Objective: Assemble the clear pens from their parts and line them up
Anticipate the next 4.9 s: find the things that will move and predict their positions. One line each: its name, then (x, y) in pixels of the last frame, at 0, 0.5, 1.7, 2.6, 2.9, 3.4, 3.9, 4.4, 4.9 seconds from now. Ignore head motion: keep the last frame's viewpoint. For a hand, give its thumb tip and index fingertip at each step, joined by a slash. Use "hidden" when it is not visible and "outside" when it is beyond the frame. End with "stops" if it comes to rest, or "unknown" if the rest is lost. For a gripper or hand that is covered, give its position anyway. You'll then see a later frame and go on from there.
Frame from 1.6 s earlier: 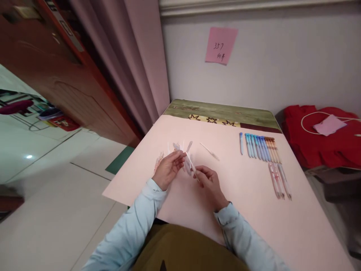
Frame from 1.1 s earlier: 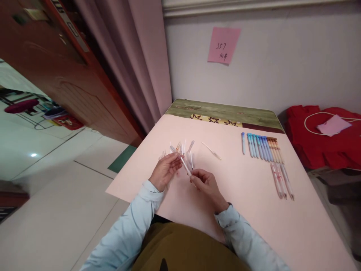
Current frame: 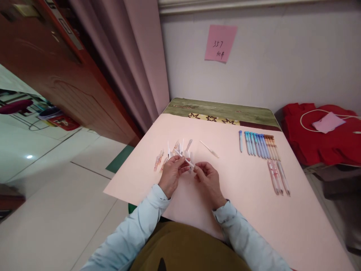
clear pen front section with white refill: (192, 166) (194, 166) (193, 165) (193, 166) (191, 166) (191, 168) (191, 169) (188, 170) (186, 170)
left hand: (186, 157)/(184, 159) (186, 157)/(184, 159) (188, 157)/(184, 160) (185, 156)/(180, 158) (185, 157)/(182, 159) (185, 158)/(182, 160) (186, 157)/(183, 160) (186, 159)/(184, 163) (177, 150)/(176, 153)
right hand: (196, 167)/(196, 167) (194, 169)/(196, 169) (197, 165)/(195, 173) (192, 170)/(195, 167) (195, 168)/(193, 170) (192, 170)/(193, 173) (195, 169)/(190, 175) (191, 172)/(190, 178) (189, 176)/(190, 179)

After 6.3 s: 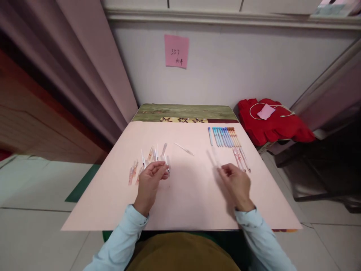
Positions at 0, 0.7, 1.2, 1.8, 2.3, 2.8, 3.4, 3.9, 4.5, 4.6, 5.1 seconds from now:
clear pen front section with white refill: (218, 166) (236, 163) (237, 166) (239, 171) stops
clear pinkish pen barrel: (211, 157) (232, 155) stops
peach pen front section with white refill: (187, 151) (187, 151) (187, 151) (187, 151) (187, 151) (187, 151) (186, 152) (188, 154) (171, 168) stops
clear peach pen barrel: hidden (151, 156) (151, 156) (151, 156) (151, 156) (151, 155) (147, 149) (154, 158) (139, 163) (138, 163) (143, 164)
left hand: (167, 166)/(165, 164) (147, 182)/(146, 181) (128, 181)/(128, 179) (124, 173)/(123, 173) (145, 158)/(144, 159) (150, 155)/(149, 158) (149, 147)/(149, 151) (153, 160)/(155, 161) (138, 162)/(137, 162) (138, 163)/(137, 162) (144, 164)/(144, 164)
right hand: (220, 169)/(221, 170) (239, 166)/(242, 168) (214, 162)/(218, 165) (174, 166)/(174, 169) (173, 166)/(173, 169) (173, 165)/(173, 168) (190, 153)/(189, 154) (191, 156)/(191, 156) (174, 172)/(173, 172) (175, 172)/(173, 171) (175, 171)/(174, 169)

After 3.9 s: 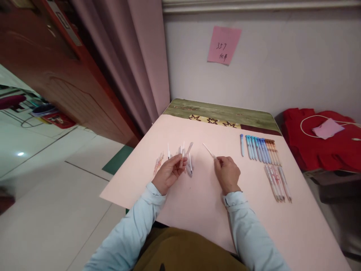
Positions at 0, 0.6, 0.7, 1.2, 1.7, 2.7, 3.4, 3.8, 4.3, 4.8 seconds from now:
peach pen front section with white refill: (213, 157) (196, 168) (197, 169) (199, 169) (199, 168) (195, 167) stops
clear peach pen barrel: (182, 154) (168, 155) (168, 155) (172, 157) (172, 157) (177, 159) stops
left hand: (181, 155)/(183, 157) (167, 154)/(166, 154) (166, 154)/(166, 154) (172, 157)/(172, 157) (174, 156)/(172, 158) (182, 160)/(180, 161) (186, 162)/(185, 162) stops
right hand: (218, 160)/(218, 160) (201, 174)/(199, 174) (201, 174)/(200, 173) (202, 173)/(201, 170) (203, 172)/(201, 170) (200, 171)/(199, 168) (200, 171)/(199, 174) (197, 173)/(198, 174) (199, 171)/(196, 175) (194, 174)/(197, 171)

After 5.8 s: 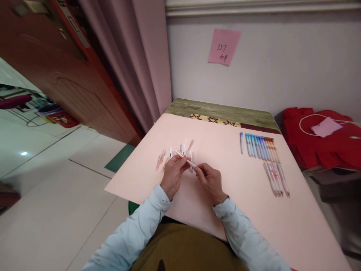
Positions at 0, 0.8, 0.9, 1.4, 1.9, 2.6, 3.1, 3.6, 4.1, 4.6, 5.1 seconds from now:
peach pen front section with white refill: (193, 166) (238, 166) (258, 172) (266, 178) (265, 183) (265, 183) (261, 180) (260, 173) (262, 177) (265, 183) (265, 183)
clear peach pen barrel: (180, 155) (230, 153) (253, 160) (262, 165) (262, 166) (262, 166) (258, 165) (257, 163) (262, 166) stops
left hand: (188, 158)/(186, 159) (207, 180)/(206, 179) (210, 190)/(210, 191) (212, 192)/(211, 193) (211, 192)/(211, 193) (210, 193)/(210, 193) (206, 194)/(207, 195) (197, 184)/(197, 186) (179, 170)/(179, 172) (157, 158)/(155, 159) (175, 153)/(173, 155)
right hand: (196, 168)/(196, 171) (246, 170)/(246, 172) (264, 176)/(265, 179) (270, 183)/(272, 185) (294, 188)/(292, 188) (284, 188)/(283, 188) (265, 173)/(266, 175) (260, 173)/(263, 179) (260, 171)/(265, 177) (211, 163)/(213, 169) (198, 158)/(197, 161)

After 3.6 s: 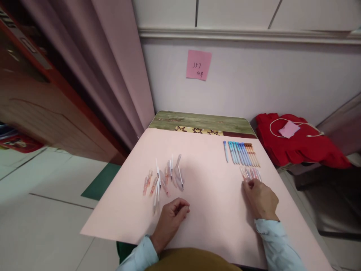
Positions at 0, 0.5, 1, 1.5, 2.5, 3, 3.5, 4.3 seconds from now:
peach pen front section with white refill: (246, 181) (249, 186) (252, 191) stops
clear pen front section: (177, 178) (177, 178) (177, 178) (177, 178) (191, 173) (195, 166) stops
white pen refill: (171, 166) (171, 166) (171, 166) (171, 166) hidden hidden hidden (173, 158)
left hand: (189, 207)/(189, 209) (169, 195)/(169, 196) (144, 185)/(142, 186) (163, 176)/(161, 178) (181, 171)/(179, 172) (182, 168)/(179, 168) (178, 170)/(178, 169) (182, 173)/(181, 170)
right hand: (246, 181)/(250, 187) (246, 180)/(250, 184) (201, 180)/(203, 184) (188, 176)/(187, 179) (196, 175)/(196, 175) (198, 169)/(196, 168) stops

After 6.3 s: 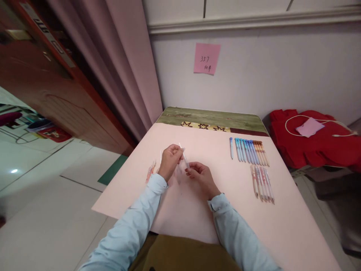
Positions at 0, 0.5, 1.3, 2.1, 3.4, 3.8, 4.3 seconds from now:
clear pen front section: (188, 166) (198, 157) (186, 169) (192, 163) (189, 164) stops
white pen refill: (183, 156) (198, 150) (182, 162) stops
clear grayish pen barrel: (182, 151) (182, 151) (172, 149) (175, 151) stops
left hand: (185, 150)/(182, 152) (183, 155)/(180, 154) (173, 147)/(175, 150) (179, 152)/(178, 155) stops
right hand: (188, 170)/(187, 167) (198, 162)/(197, 159) (187, 172)/(185, 171) (193, 165)/(195, 164) (189, 166)/(191, 165) (189, 167)/(191, 167) (190, 166)/(190, 171)

